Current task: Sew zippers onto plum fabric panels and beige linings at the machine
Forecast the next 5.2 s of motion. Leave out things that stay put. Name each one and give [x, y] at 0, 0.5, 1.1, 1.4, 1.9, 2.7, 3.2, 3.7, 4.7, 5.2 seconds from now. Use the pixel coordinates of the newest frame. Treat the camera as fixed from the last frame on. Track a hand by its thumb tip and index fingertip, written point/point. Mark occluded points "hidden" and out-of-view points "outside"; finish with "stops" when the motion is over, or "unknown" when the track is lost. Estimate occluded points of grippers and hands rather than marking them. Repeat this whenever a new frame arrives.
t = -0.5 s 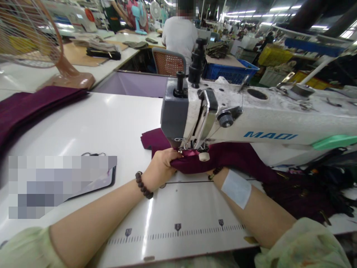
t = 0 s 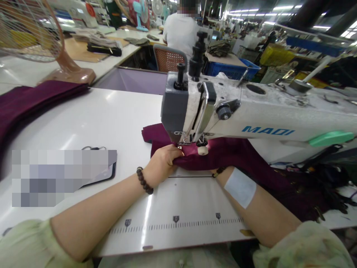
plum fabric panel with zipper: [220, 153] [224, 162] [226, 156] [224, 158] [223, 159] [218, 164] [217, 163] [218, 159] [222, 160] [222, 160]
left hand: [174, 159]/[184, 159] [185, 163]/[181, 166] [181, 162]/[178, 164] [187, 184]/[177, 170] [181, 186]/[178, 159] [184, 181]/[177, 155] [184, 179]/[178, 154] [183, 177]/[177, 154] stops

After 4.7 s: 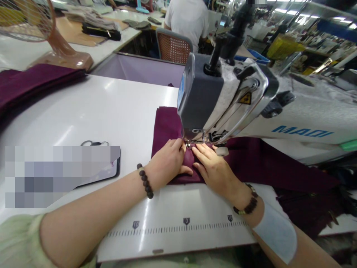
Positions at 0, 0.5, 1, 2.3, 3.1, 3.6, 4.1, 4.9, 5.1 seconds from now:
plum fabric panel with zipper: [235, 160] [235, 160] [234, 161] [235, 160] [234, 159] [235, 160] [220, 174] [205, 195] [201, 196]
left hand: [194, 174]/[183, 150] [195, 175]/[183, 151] [193, 176]/[183, 151] [191, 183]/[184, 151] [192, 178]/[185, 150] [192, 176]/[185, 149] [179, 155]/[180, 149] [188, 189]/[190, 155] [186, 191]/[190, 156]
right hand: [196, 162]/[191, 148] [196, 162]/[191, 148] [196, 162]/[191, 149] [195, 162]/[190, 149] [193, 159]/[191, 147] [193, 158]/[191, 146] [220, 186]/[209, 174] [195, 171]/[191, 156] [194, 171]/[191, 156]

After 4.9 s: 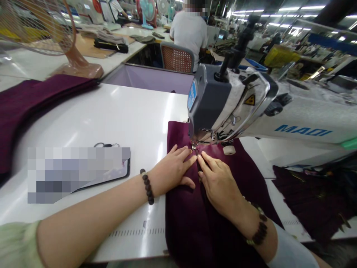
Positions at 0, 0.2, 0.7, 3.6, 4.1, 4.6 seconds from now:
plum fabric panel with zipper: [212, 195] [209, 196] [209, 194] [243, 202] [242, 207] [239, 214]
left hand: [195, 190]/[196, 157] [194, 191]/[196, 157] [193, 188]/[195, 157] outside [198, 252]/[201, 233] [198, 253]/[201, 237]
right hand: [202, 172]/[197, 157] [201, 172]/[197, 157] [202, 170]/[197, 156] outside/[249, 255] [261, 259]/[241, 233] unknown

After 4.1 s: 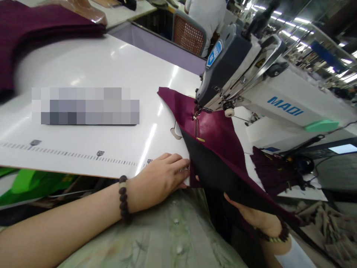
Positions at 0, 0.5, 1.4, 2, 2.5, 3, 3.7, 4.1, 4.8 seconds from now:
plum fabric panel with zipper: [226, 160] [223, 162] [202, 165] [202, 157] [199, 151] [199, 151] [199, 152] [198, 150] [198, 150]
left hand: [188, 183]/[191, 174] [188, 183]/[190, 177] [177, 205]/[193, 171] [176, 185]/[190, 171] [181, 187]/[193, 152] [185, 180]/[192, 147] [188, 178]/[193, 148] [187, 173]/[192, 146] [187, 164]/[193, 139]

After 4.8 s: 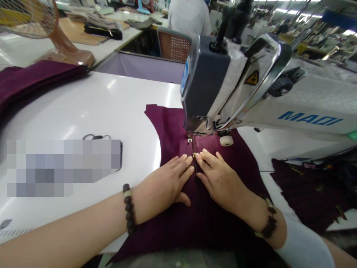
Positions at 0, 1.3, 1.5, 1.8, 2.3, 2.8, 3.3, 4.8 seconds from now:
plum fabric panel with zipper: [200, 182] [199, 181] [199, 183] [199, 184] [200, 184] [199, 182] [198, 171] [198, 160]
left hand: [190, 204]/[192, 167] [188, 183]/[193, 152] [188, 182]/[190, 154] [188, 205]/[190, 170] [190, 214]/[195, 178] [193, 214]/[195, 181] [191, 197]/[194, 169] [191, 191]/[195, 165]
right hand: [200, 171]/[194, 156] [195, 136]/[195, 140] [197, 143]/[194, 140] [199, 168]/[194, 151] [199, 170]/[194, 152] [200, 169]/[194, 152] [198, 158]/[193, 143] [198, 155]/[194, 140]

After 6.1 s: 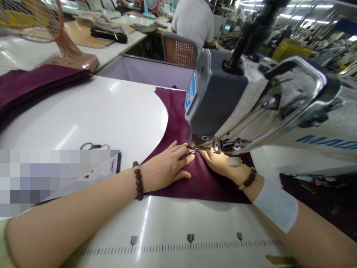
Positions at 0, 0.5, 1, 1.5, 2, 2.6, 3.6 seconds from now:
plum fabric panel with zipper: [198, 156] [199, 156] [213, 190] [210, 192] [210, 193] [209, 191] [210, 187]
left hand: [192, 176]/[196, 159] [192, 175]/[197, 159] [183, 164]/[186, 156] [199, 187]/[190, 157] [200, 188]/[190, 156] [198, 184]/[190, 156] [198, 180]/[190, 155]
right hand: [203, 151]/[198, 153] [205, 149]/[201, 153] [216, 214]/[214, 191] [200, 169]/[197, 153] [201, 170]/[196, 154] [199, 168]/[195, 153] [199, 164]/[196, 153]

